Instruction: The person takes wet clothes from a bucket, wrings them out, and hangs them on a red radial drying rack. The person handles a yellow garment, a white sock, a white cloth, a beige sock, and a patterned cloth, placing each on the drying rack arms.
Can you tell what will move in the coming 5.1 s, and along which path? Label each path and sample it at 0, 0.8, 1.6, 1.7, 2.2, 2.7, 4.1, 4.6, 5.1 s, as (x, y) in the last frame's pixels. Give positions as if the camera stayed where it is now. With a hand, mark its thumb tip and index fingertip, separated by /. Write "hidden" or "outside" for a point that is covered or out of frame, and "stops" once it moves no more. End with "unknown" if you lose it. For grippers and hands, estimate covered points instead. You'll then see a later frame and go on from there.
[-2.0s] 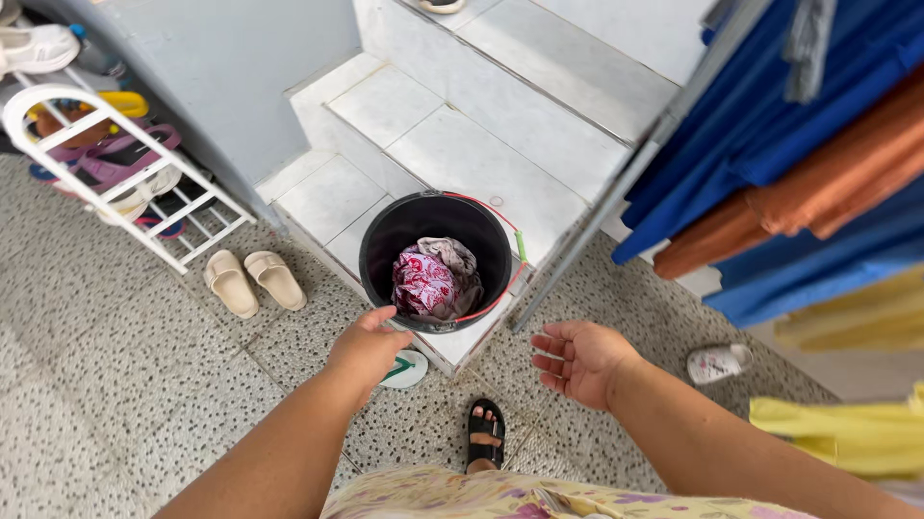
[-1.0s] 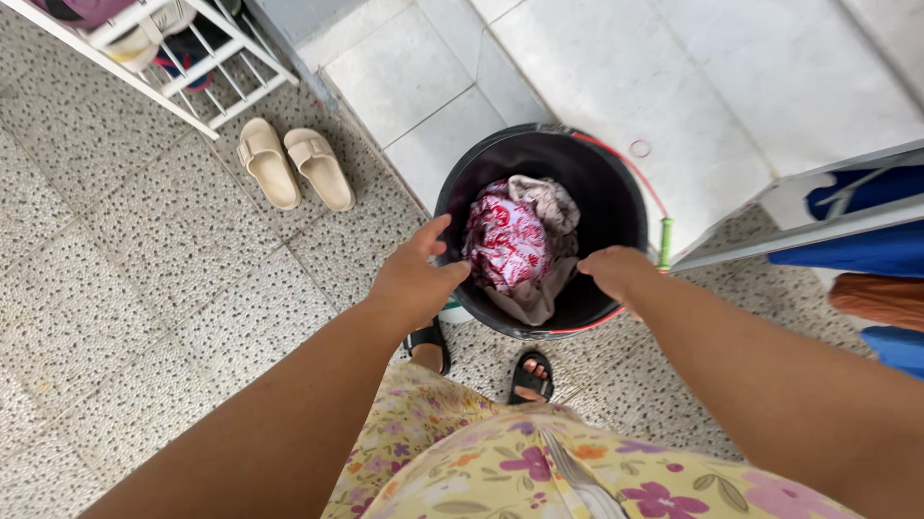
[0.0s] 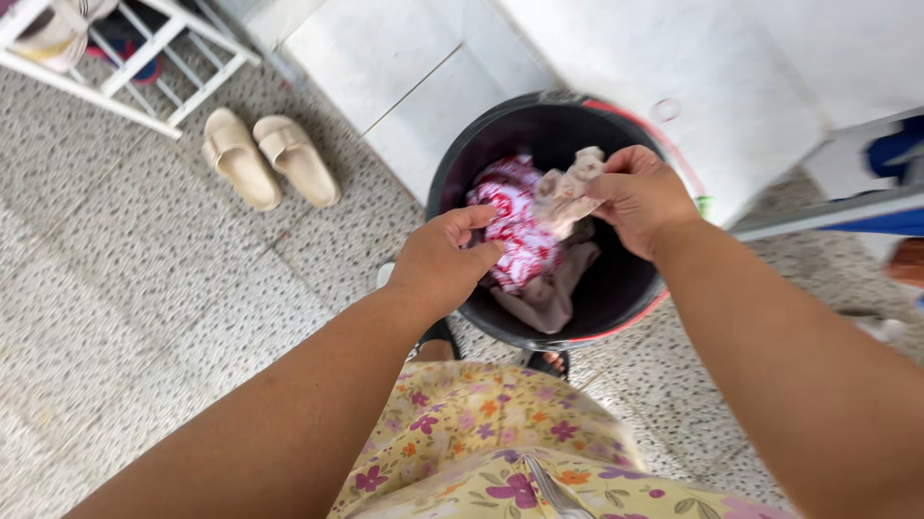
pale pink printed underwear: (567, 193) hidden hidden hidden hidden hidden outside outside outside

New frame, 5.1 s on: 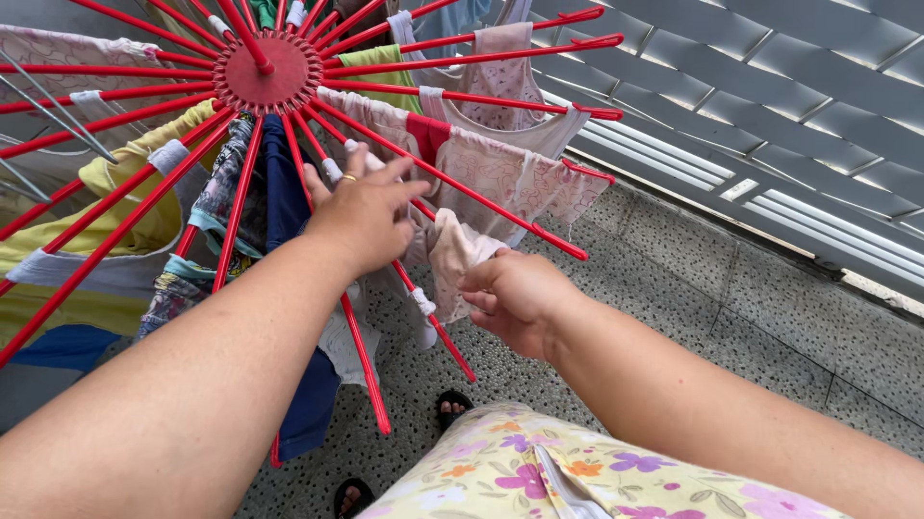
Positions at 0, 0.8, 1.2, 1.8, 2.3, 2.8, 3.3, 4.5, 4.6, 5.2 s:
pale pink printed underwear: (458, 257) (430, 250) (465, 243) (465, 243) hidden hidden hidden hidden hidden hidden
left hand: (405, 231)/(425, 191) (407, 226)/(423, 203) (390, 324)/(385, 281) outside outside outside outside outside outside outside
right hand: (464, 281)/(479, 250) (452, 290)/(473, 262) (431, 294)/(438, 287) outside/(241, 504) outside outside outside outside outside outside

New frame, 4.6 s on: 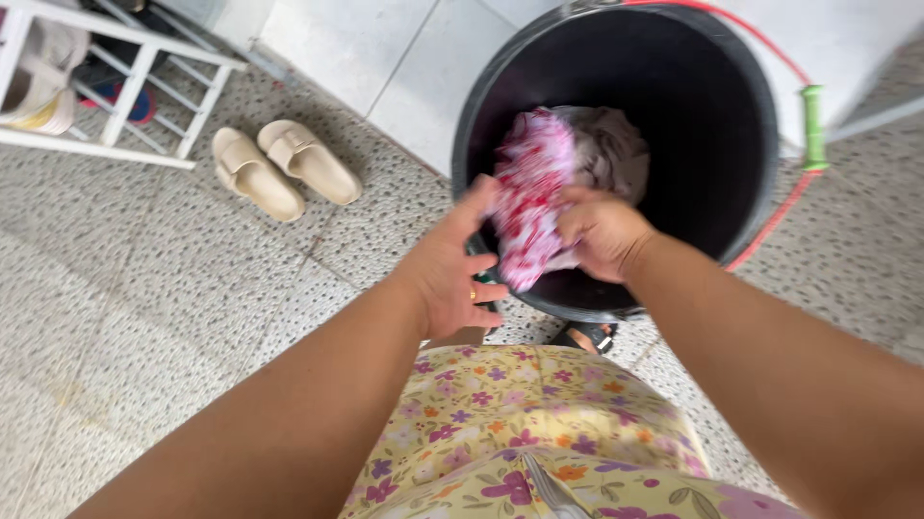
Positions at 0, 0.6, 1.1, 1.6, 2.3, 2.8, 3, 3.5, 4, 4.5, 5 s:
red and white patterned cloth: (531, 195) (492, 336) (619, 329) (606, 319) (606, 288) (676, 452) outside stops
white tank top: hidden (582, 173) (582, 173) (567, 101) (655, 17) hidden hidden hidden hidden hidden hidden
pale yellow cloth: hidden hidden (579, 217) (599, 168) (642, 61) outside hidden outside outside outside hidden
left hand: (482, 184)/(482, 210) (456, 350)/(472, 351) (535, 367)/(534, 344) (608, 429)/(616, 405) (578, 357)/(586, 349) outside/(759, 88) (828, 157)/(750, 106) (883, 407)/(681, 171) unknown
right hand: (563, 239)/(535, 206) (606, 255)/(582, 253) (581, 241)/(578, 214) (524, 212)/(552, 143) (645, 87)/(655, 52) outside unknown

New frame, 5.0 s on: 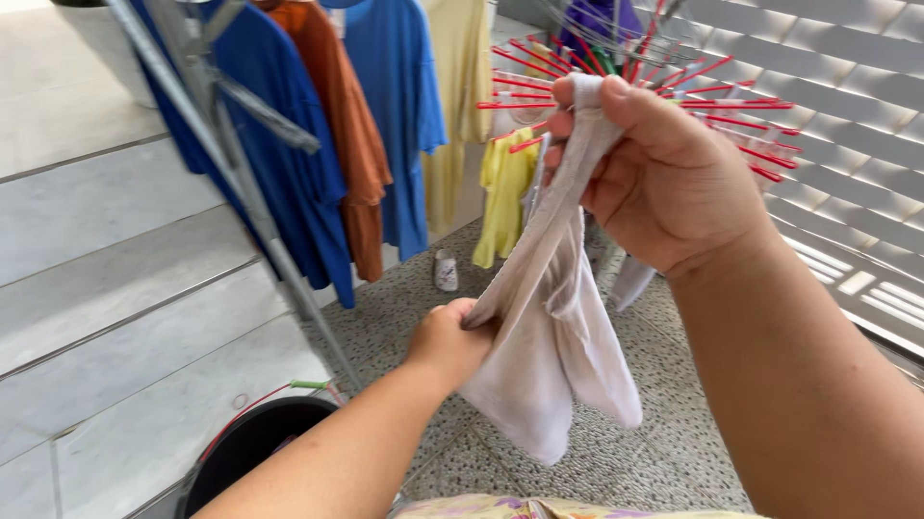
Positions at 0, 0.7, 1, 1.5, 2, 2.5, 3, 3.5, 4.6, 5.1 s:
white tank top: (549, 324) (742, 266) (780, 259) (814, 253) (756, 143) (745, 251) (794, 234) (804, 228) (798, 223) outside
left hand: (499, 323)/(491, 311) (680, 218)/(660, 211) (670, 227)/(685, 202) (825, 146)/(814, 102) (660, 173)/(644, 157) (782, 200)/(766, 154) (675, 202)/(770, 258) (754, 190)/(798, 222) (812, 264)/(716, 207) (920, 254)/outside
right hand: (621, 91)/(572, 99) outside outside (814, 163)/(807, 149) outside (788, 217)/(774, 167) (862, 243)/(827, 178) (851, 155)/(806, 148) (824, 184)/(809, 186) (848, 175)/(824, 184)

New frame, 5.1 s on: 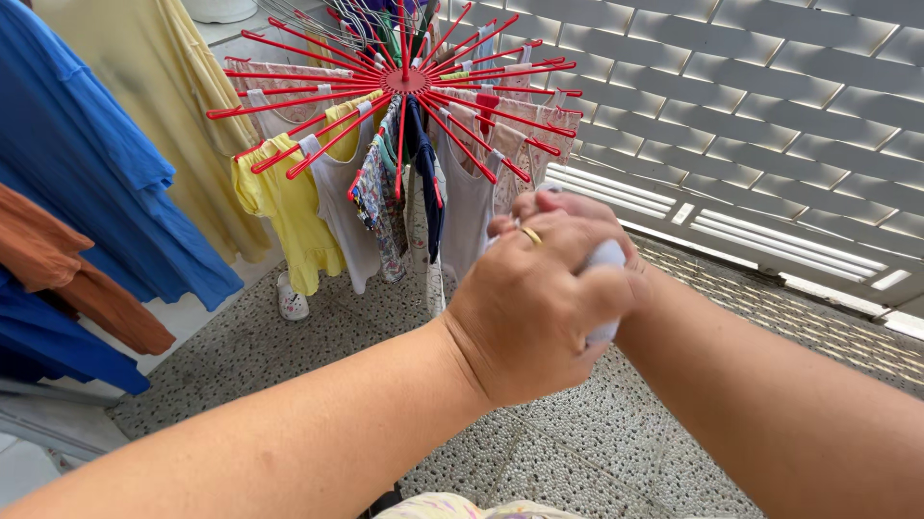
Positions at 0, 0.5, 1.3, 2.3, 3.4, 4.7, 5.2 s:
white tank top: (603, 281) (452, 237) (496, 154) (516, 136) (504, 158) (492, 218) (487, 237)
left hand: (597, 313)/(617, 293) (530, 327)/(535, 317) (459, 146)/(473, 156) (452, 110)/(507, 131) (486, 129)/(486, 121) (387, 136)/(405, 143) (411, 214)/(422, 212)
right hand: (527, 203)/(510, 216) (454, 268)/(459, 261) (545, 112)/(511, 142) (523, 100)/(506, 100) (507, 121)/(500, 122) (565, 212)/(567, 197) (532, 182)/(526, 191)

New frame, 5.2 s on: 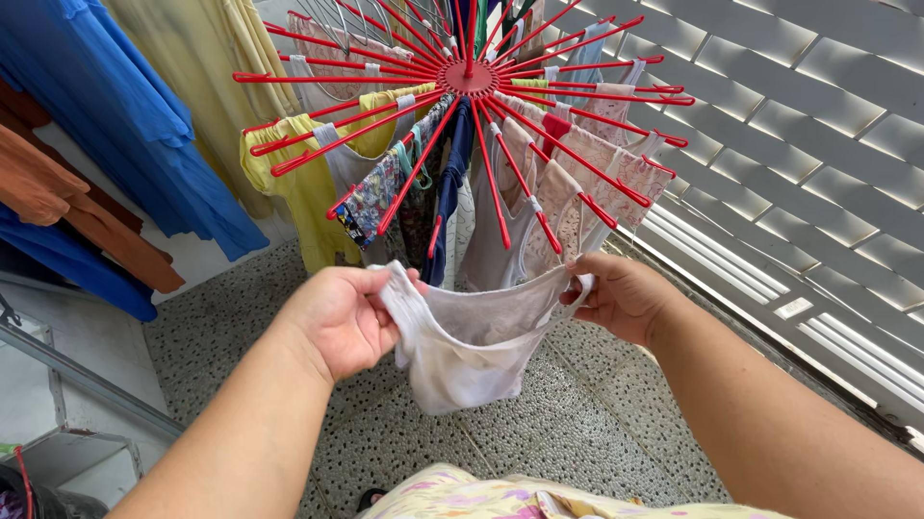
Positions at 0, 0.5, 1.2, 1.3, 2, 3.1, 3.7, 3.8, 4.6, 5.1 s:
white tank top: (469, 339) (453, 275) (478, 200) (478, 200) (466, 204) (470, 186) hidden hidden hidden hidden
left hand: (390, 270)/(408, 268) (445, 313)/(445, 278) (496, 237)/(466, 245) (489, 236)/(462, 250) (460, 241)/(444, 251) (442, 297)/(423, 304) outside outside outside outside
right hand: (571, 263)/(562, 270) (495, 242)/(456, 233) (470, 172)/(456, 170) (465, 160)/(452, 161) (476, 193)/(446, 172) (479, 285)/(443, 277) (272, 443)/(272, 439) (222, 496)/(223, 495) (4, 513)/(26, 507) outside

